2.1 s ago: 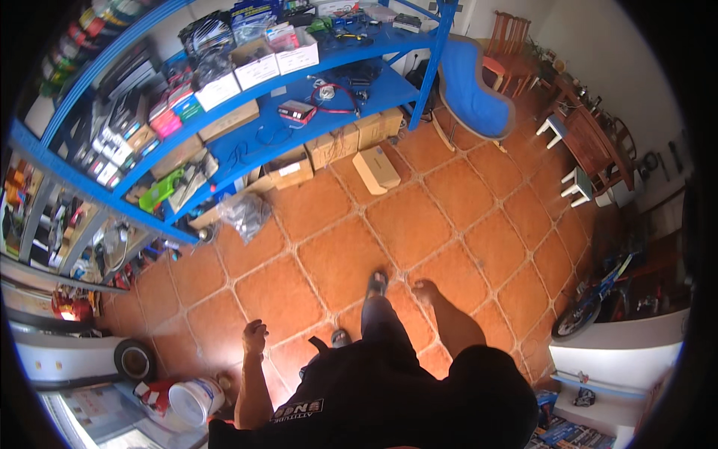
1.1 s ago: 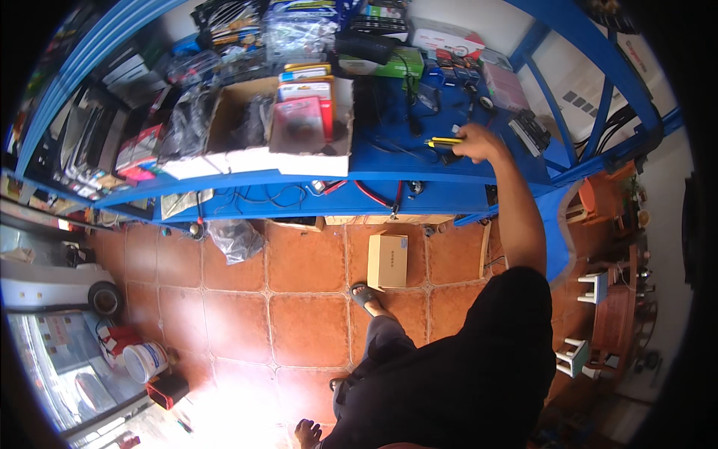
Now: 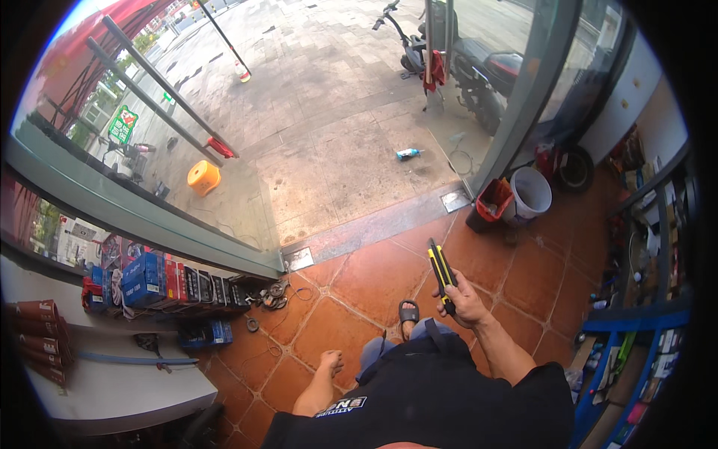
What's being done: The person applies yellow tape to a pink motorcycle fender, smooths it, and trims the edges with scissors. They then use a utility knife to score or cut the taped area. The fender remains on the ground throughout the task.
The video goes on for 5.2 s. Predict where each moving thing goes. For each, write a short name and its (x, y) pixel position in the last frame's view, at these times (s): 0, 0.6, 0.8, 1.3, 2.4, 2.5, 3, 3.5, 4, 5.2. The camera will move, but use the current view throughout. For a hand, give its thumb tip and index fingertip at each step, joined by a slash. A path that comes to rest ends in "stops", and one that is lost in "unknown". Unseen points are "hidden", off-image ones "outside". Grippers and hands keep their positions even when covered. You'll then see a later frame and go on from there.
yellow and black utility knife: (442, 276) (303, 66) (308, 52) (304, 26) outside outside outside outside (483, 14) (526, 42)
left hand: (339, 352)/(340, 352) (285, 223)/(285, 226) (269, 139)/(269, 142) (296, 167)/(298, 173) (319, 48)/(317, 53) (323, 44)/(321, 48) outside (431, 6)/(432, 8) (471, 15)/(471, 16) (533, 30)/(533, 30)
right hand: (444, 290)/(441, 269) (327, 97)/(329, 96) (329, 87)/(331, 83) (319, 37)/(320, 40) outside outside (417, 3)/(420, 7) (450, 17)/(455, 20) (473, 27)/(477, 30) (523, 40)/(522, 41)

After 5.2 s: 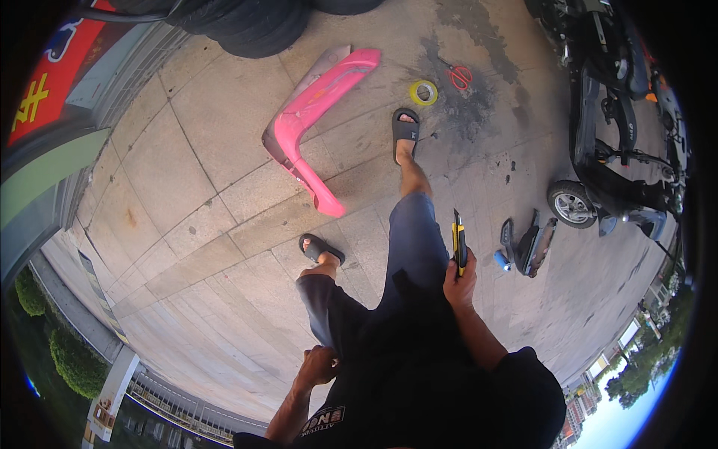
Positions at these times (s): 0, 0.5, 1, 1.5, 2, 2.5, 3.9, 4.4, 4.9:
yellow and black utility knife: (459, 244) (489, 110) (441, 93) (323, 87) (330, 78) (317, 71) (311, 86) (311, 86) (305, 95)
left hand: (338, 366)/(336, 363) (394, 246)/(388, 236) (327, 125)/(330, 131) (307, 125)/(303, 127) (313, 133)/(311, 133) (307, 117)/(301, 122) (299, 114)/(291, 126) (306, 119)/(297, 129) (308, 119)/(301, 123)
right hand: (454, 261)/(466, 246) (492, 127)/(492, 115) (441, 104)/(439, 94) (336, 89)/(317, 80) (353, 86)/(319, 80) (320, 70)/(306, 69) (308, 92)/(302, 86) (308, 90)/(302, 87) (305, 103)/(296, 101)

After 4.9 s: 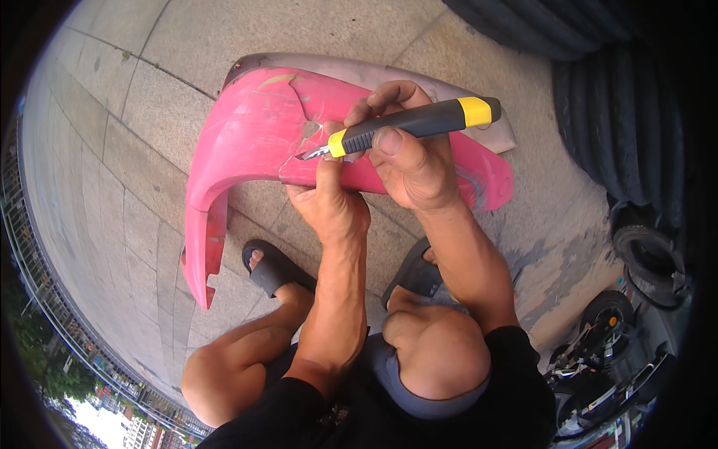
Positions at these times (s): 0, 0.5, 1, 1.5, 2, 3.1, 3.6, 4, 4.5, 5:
yellow and black utility knife: (406, 125) (469, 131) (439, 106) (439, 109) (439, 111) (446, 121) (450, 128) stops
cracked pink motorcycle fender: (310, 129) (312, 130) (312, 128) (311, 128) (313, 129) (318, 131) stops
right hand: (382, 139)/(373, 100) (453, 134)/(448, 104) (402, 103)/(403, 91) (395, 102)/(401, 97) (393, 105)/(401, 99) (398, 115)/(411, 102) (400, 116)/(416, 115) (404, 121)/(420, 115) (411, 118)/(426, 119) (413, 117)/(426, 116)

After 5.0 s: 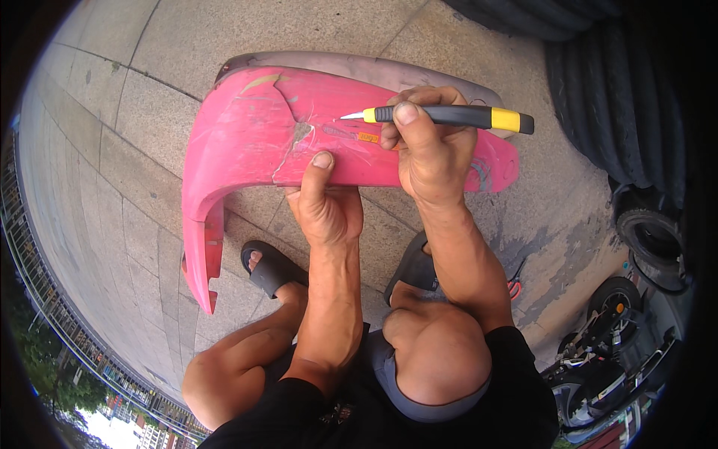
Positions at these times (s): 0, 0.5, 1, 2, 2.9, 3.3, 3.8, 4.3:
yellow and black utility knife: (442, 116) (442, 115) (442, 115) (446, 118) (438, 144) (426, 160) (403, 192) (404, 195)
left hand: (321, 155)/(307, 122) (320, 153)/(308, 121) (314, 153)/(303, 121) (316, 154)/(303, 121) (321, 153)/(302, 120) (319, 153)/(306, 120) (326, 155)/(312, 127) (313, 155)/(328, 134)
right hand: (397, 104)/(412, 103) (394, 104)/(411, 104) (396, 104)/(412, 101) (397, 106)/(411, 104) (395, 137)/(412, 116) (377, 148)/(403, 118) (356, 163)/(384, 135) (351, 155)/(376, 131)

